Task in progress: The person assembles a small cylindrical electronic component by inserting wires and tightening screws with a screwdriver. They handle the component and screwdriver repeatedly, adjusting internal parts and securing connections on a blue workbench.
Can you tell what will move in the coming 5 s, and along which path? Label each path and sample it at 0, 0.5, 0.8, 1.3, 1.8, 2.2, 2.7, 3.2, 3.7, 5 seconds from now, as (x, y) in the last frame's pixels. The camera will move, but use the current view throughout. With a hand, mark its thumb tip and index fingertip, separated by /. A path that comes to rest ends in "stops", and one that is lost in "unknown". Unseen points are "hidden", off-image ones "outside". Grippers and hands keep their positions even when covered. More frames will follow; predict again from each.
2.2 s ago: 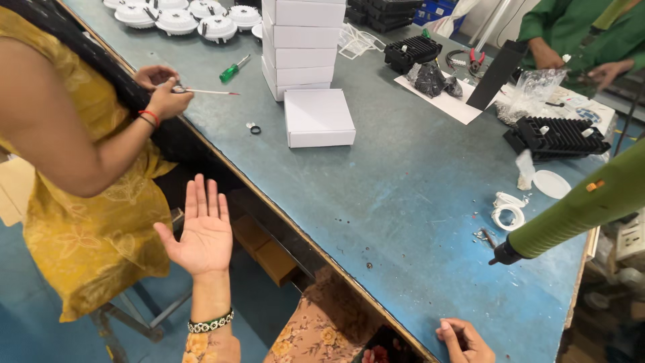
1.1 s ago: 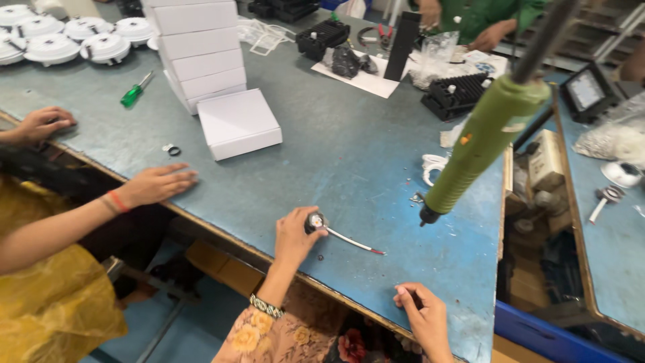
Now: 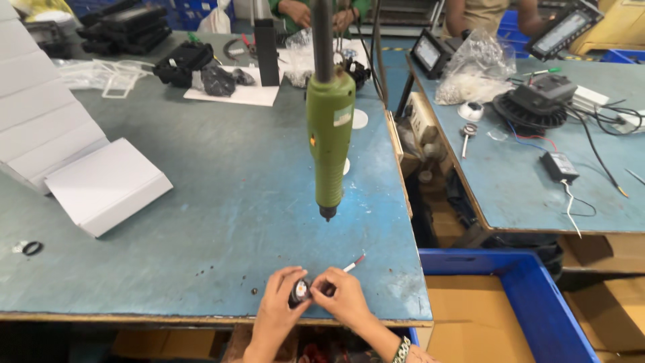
small round metal LED component with white cable: (300, 291) (292, 286) (295, 287) (290, 289) (264, 271) (270, 272) (279, 274) (279, 283) (277, 287) (265, 279)
left hand: (309, 301)/(303, 271) (312, 282)/(306, 261) (303, 272)/(305, 263) (299, 261)/(310, 268) (256, 252)/(280, 252) (259, 252)/(284, 253) (269, 258)/(292, 258) (274, 259)/(292, 259) (286, 263)/(296, 263) (256, 260)/(279, 260)
right hand: (315, 290)/(317, 288) (331, 273)/(331, 263) (331, 273)/(330, 263) (320, 283)/(320, 277) (317, 273)/(295, 276) (313, 280)/(294, 278) (307, 282)/(297, 280) (317, 276)/(308, 272) (307, 281)/(311, 281) (319, 276)/(327, 290)

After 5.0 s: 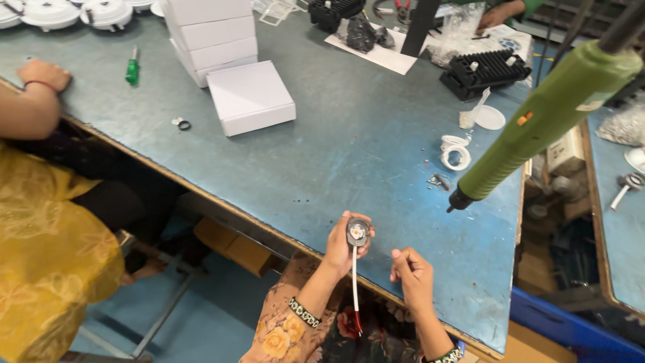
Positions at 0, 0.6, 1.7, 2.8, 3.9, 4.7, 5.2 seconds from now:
small round metal LED component with white cable: (358, 232) (360, 232) (384, 244) (389, 236) (385, 236) (372, 230) (381, 236)
left hand: (346, 213)/(366, 221) (347, 211)/(369, 222) (381, 229)/(384, 229) (391, 249)/(392, 225) (389, 250)/(390, 224) (360, 217)/(378, 215) (372, 220)/(384, 228)
right hand: (397, 253)/(399, 269) (387, 255)/(389, 256) (385, 257)/(390, 247) (400, 253)/(404, 248) (408, 249)/(413, 242) (415, 247)/(404, 246) (406, 240)/(392, 242)

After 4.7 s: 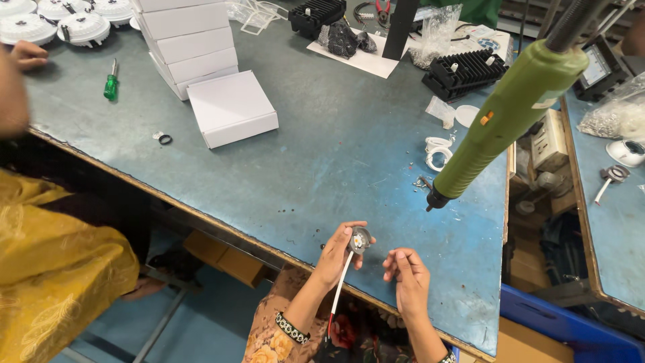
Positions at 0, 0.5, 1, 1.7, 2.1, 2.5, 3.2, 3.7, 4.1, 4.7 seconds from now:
small round metal LED component with white cable: (359, 240) (368, 246) (371, 255) (367, 243) (366, 252) (369, 254) stops
green-handled screwdriver: hidden (196, 164) (357, 182) (364, 184) (410, 297) (404, 300) (404, 301) (404, 295) (404, 301) (396, 304)
left hand: (346, 228)/(364, 225) (358, 230)/(371, 237) (370, 240)/(372, 243) (360, 228)/(372, 233) (360, 234)/(373, 240) (366, 237)/(378, 244) (365, 237)/(377, 246) (368, 242)/(378, 251) stops
right hand: (402, 255)/(391, 254) (391, 249)/(378, 252) (318, 188)/(317, 169) (368, 194)/(370, 187) (419, 301)/(408, 301) (409, 303)/(399, 302) (408, 303)/(399, 301) (406, 306)/(408, 295) (408, 303)/(400, 293) (400, 314)/(391, 293)

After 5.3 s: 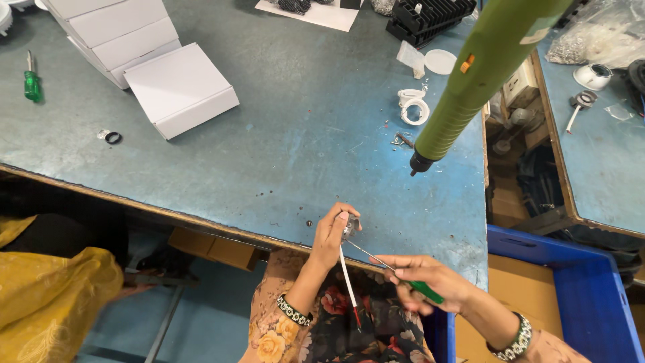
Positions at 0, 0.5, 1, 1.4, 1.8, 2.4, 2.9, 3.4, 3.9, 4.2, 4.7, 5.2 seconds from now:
small round metal LED component with white cable: (350, 226) (349, 226) (351, 226) (348, 226) (338, 221) (339, 226) (339, 223) (324, 209) (330, 218) (337, 216) (339, 218) (329, 230)
green-handled screwdriver: (397, 273) (382, 266) (384, 255) (392, 273) (383, 235) (340, 211) (339, 207) (378, 238) (362, 257) (376, 237) (370, 244) (380, 206)
left hand: (344, 214)/(355, 217) (344, 213)/(357, 219) (342, 212)/(354, 216) (339, 211)/(352, 214) (331, 204)/(347, 214) (334, 209)/(350, 209) (329, 207)/(345, 214) (316, 197)/(331, 195) (323, 202)/(336, 206) (329, 206)/(335, 201) (348, 216)/(344, 204) (330, 240)/(323, 214)
right hand: (395, 271)/(374, 261) (384, 276)/(369, 254) (403, 279)/(376, 247) (388, 268)/(370, 261) (357, 246)/(365, 225) (332, 227)/(329, 204) (331, 227)/(325, 204) (380, 240)/(366, 233) (360, 261)/(351, 248) (378, 228)/(364, 223) (353, 252)/(351, 249) (365, 213)/(360, 200)

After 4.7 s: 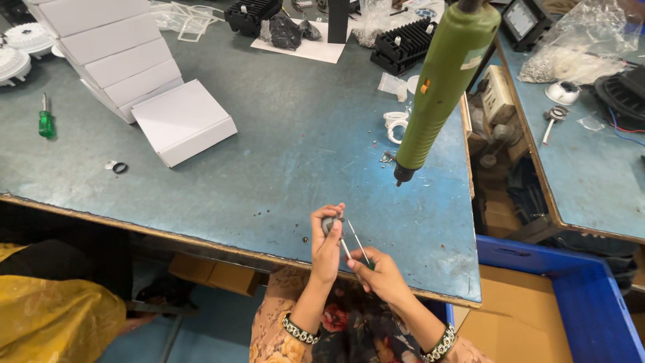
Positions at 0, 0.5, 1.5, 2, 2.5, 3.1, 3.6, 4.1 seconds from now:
small round metal LED component with white cable: (332, 226) (322, 238) (320, 237) (322, 244) stops
green-handled screwdriver: (363, 251) (368, 213) (349, 257) (349, 267) (349, 264) (353, 252) stops
left hand: (339, 223)/(336, 212) (323, 247)/(316, 222) (334, 252)/(311, 227) (336, 256)/(310, 238) stops
right hand: (347, 260)/(346, 257) (355, 219)/(350, 208) (355, 273)/(356, 252) (350, 289)/(347, 259) (353, 285)/(349, 255) (357, 280)/(355, 248) (357, 279)/(358, 250) (353, 283)/(354, 256)

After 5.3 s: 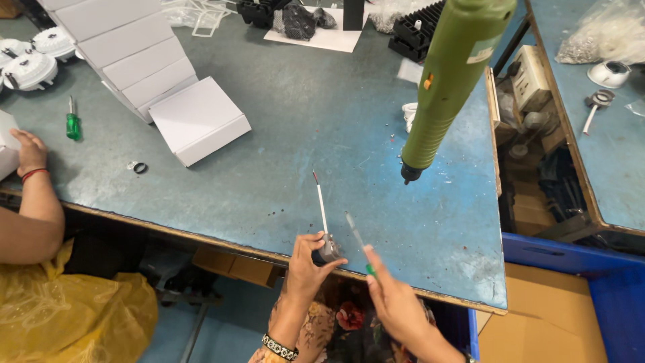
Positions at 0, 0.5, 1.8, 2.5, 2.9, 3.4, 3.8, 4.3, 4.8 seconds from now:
small round metal LED component with white cable: (329, 248) (311, 239) (325, 220) (302, 197) (292, 191) (317, 227) (314, 239) (322, 226) (325, 231)
green-handled screwdriver: (366, 254) (384, 282) (390, 281) (387, 285) (400, 288) (388, 285) (373, 326) (355, 277) (356, 275)
left hand: (345, 262)/(318, 245) (294, 231)/(313, 225) (334, 211)/(333, 213) (369, 257)/(368, 261) (296, 200)/(297, 187) (328, 238)/(321, 213) (293, 226)/(320, 221) (312, 214)/(324, 212) (319, 216)/(329, 217)
right hand: (371, 283)/(372, 247) (387, 289)/(383, 278) (403, 275)/(383, 282) (399, 283)/(382, 294) (410, 288)/(390, 290) (401, 294)/(387, 285) (387, 330)/(374, 328) (360, 289)/(350, 266) (361, 279)/(349, 262)

